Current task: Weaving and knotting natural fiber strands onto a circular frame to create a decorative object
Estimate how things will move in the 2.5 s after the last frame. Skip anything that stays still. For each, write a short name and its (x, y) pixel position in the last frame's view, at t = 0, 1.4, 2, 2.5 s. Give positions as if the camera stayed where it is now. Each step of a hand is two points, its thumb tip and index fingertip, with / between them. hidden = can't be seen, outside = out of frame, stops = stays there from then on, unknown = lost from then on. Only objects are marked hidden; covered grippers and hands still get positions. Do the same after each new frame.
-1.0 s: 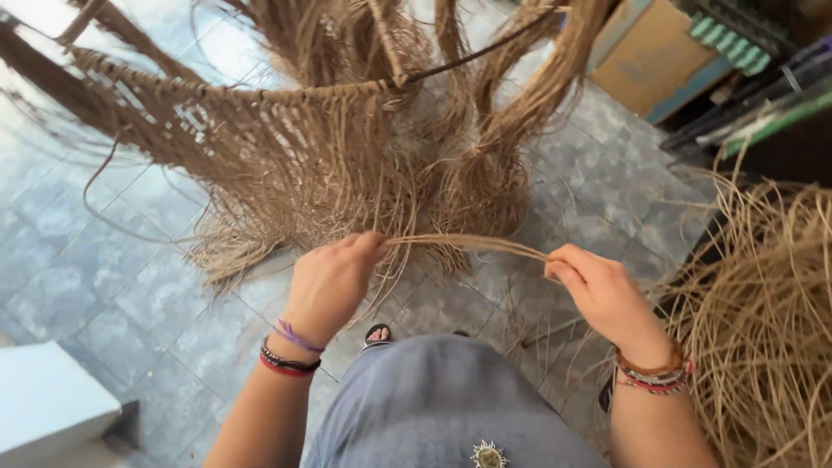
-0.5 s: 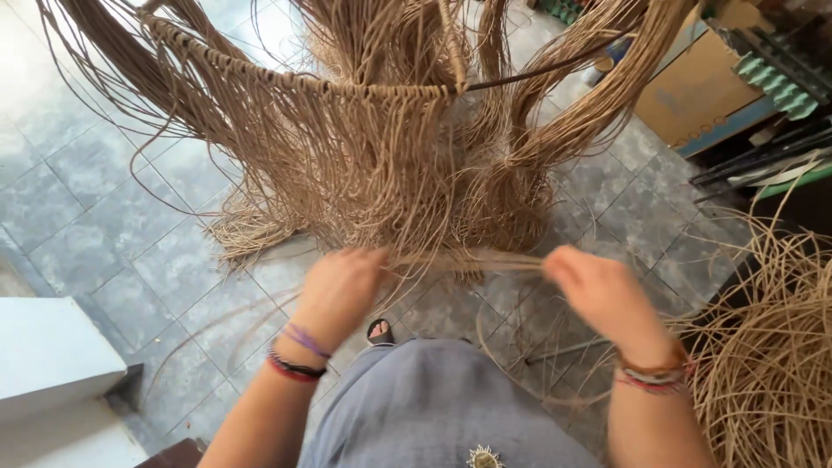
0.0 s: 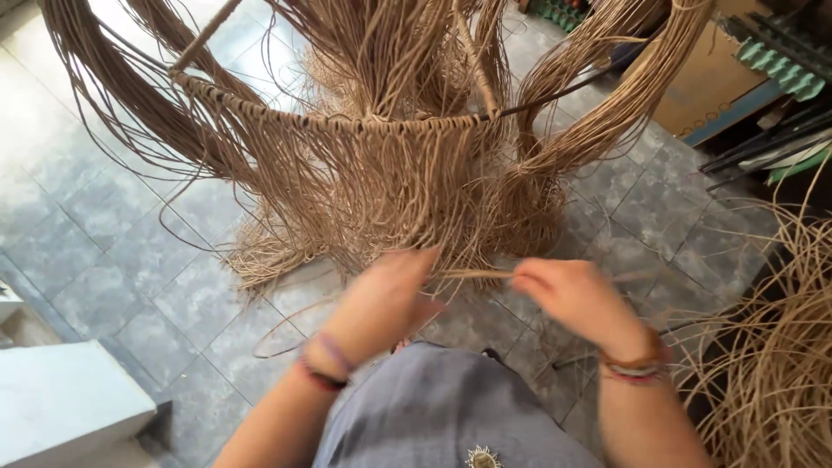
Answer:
small bunch of tan fiber strands: (471, 274) (497, 190) (484, 113) (472, 141)
left hand: (430, 300)/(435, 258) (458, 203)/(459, 200) (506, 167)/(485, 128) (503, 172)/(474, 149)
right hand: (519, 278)/(516, 284) (543, 183)/(553, 189) (490, 89)/(473, 78) (481, 120)/(488, 130)

